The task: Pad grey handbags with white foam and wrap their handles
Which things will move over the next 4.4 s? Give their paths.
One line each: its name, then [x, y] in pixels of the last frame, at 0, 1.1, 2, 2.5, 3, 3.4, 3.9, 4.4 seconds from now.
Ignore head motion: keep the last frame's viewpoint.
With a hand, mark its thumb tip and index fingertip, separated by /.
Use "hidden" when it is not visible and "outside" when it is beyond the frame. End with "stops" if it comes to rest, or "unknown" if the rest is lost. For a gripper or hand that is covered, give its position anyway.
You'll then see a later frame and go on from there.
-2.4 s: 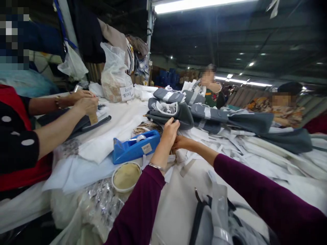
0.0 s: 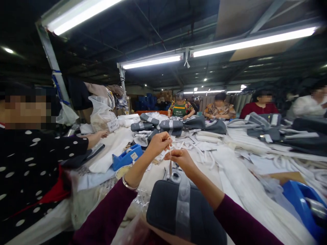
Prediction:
grey handbag with wrapped handles: [181, 211] [181, 211] [181, 211] [188, 211] [189, 209] stops
brown hang tag with string: [170, 165] [203, 183] hidden hidden hidden hidden [193, 164] [188, 161]
left hand: [173, 141]/[170, 143] [193, 148]/[190, 153] [194, 155]/[193, 155] [189, 170]/[193, 169] [191, 167]/[192, 168] [187, 168]/[190, 167] [189, 163]/[188, 160] [181, 163]/[178, 159]
right hand: [167, 157]/[166, 158] [191, 165]/[193, 168] [211, 146]/[209, 148] [192, 161]/[195, 164] [194, 167]/[197, 168] [187, 156]/[189, 156] [196, 164]/[193, 159] [191, 163]/[192, 163]

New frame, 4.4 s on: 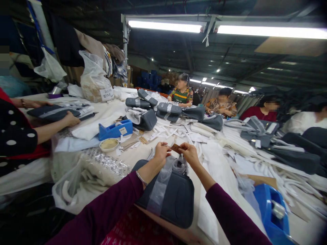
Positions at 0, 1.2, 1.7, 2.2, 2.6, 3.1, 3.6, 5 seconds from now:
grey handbag with wrapped handles: [165, 191] [165, 191] [165, 191] [163, 189] [164, 189] [170, 181] [168, 186] [160, 195]
brown hang tag with string: [176, 148] [183, 142] [185, 144] [195, 150] [198, 148] [193, 153] [188, 159] [188, 159]
left hand: [169, 148]/[167, 144] [173, 143]/[177, 141] [177, 152]/[180, 151] [181, 154]/[183, 154] [182, 153]/[182, 155] [180, 153]/[189, 156] [204, 180]/[196, 182] [201, 188]/[199, 186]
right hand: [179, 150]/[180, 150] [180, 147]/[178, 147] [182, 143]/[180, 144] [190, 148]/[189, 150] [193, 147]/[191, 147] [200, 173]/[200, 169] [182, 221]/[194, 198] [188, 208]/[196, 196]

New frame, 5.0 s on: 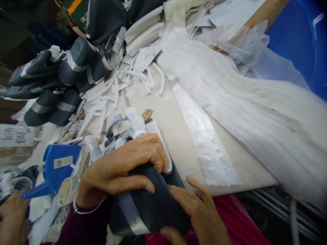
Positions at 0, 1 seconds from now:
left hand: [160, 189]/[160, 179] [170, 197]/[164, 184]
right hand: [171, 220]/[169, 195] [165, 237]/[166, 202]

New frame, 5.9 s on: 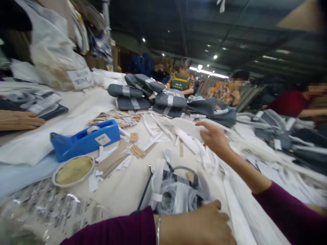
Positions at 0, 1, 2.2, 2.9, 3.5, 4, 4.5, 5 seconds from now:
grey handbag with wrapped handles: [176, 208] outside outside outside outside outside outside outside
white foam strip: [188, 129] outside outside outside outside outside outside outside
right hand: [203, 132]/[196, 126] [261, 244]/outside outside outside [221, 233]/[220, 233] outside outside outside

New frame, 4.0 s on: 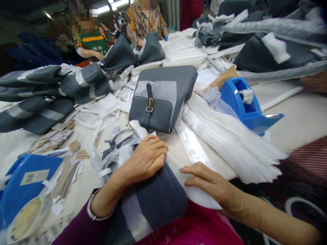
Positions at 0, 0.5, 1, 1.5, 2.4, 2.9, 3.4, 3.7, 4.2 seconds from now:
grey handbag with wrapped handles: [146, 201] [150, 195] [150, 197] [148, 198] [139, 202] [144, 205] [132, 216] [131, 222] outside
white foam strip: [192, 187] [177, 170] [174, 167] [175, 170] hidden hidden hidden hidden hidden
left hand: [165, 155]/[165, 164] [164, 157]/[169, 158] [166, 156]/[169, 159] [167, 157]/[165, 164] [166, 159]/[166, 158] [180, 173]/[177, 167] [94, 198]/[90, 180] [80, 227]/[91, 205] outside/[89, 229]
right hand: [200, 192]/[187, 189] [179, 176]/[184, 176] [179, 178]/[184, 178] [180, 179]/[174, 172] [156, 173]/[170, 140] unknown

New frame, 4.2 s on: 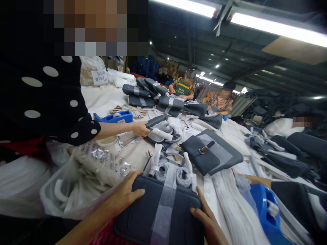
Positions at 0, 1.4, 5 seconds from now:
grey handbag with wrapped handles: [161, 211] [133, 200] hidden
left hand: [143, 190]/[144, 175] [119, 223]/[128, 200] [158, 115]/[159, 116]
right hand: [197, 206]/[199, 191] [125, 187]/[133, 193] unknown

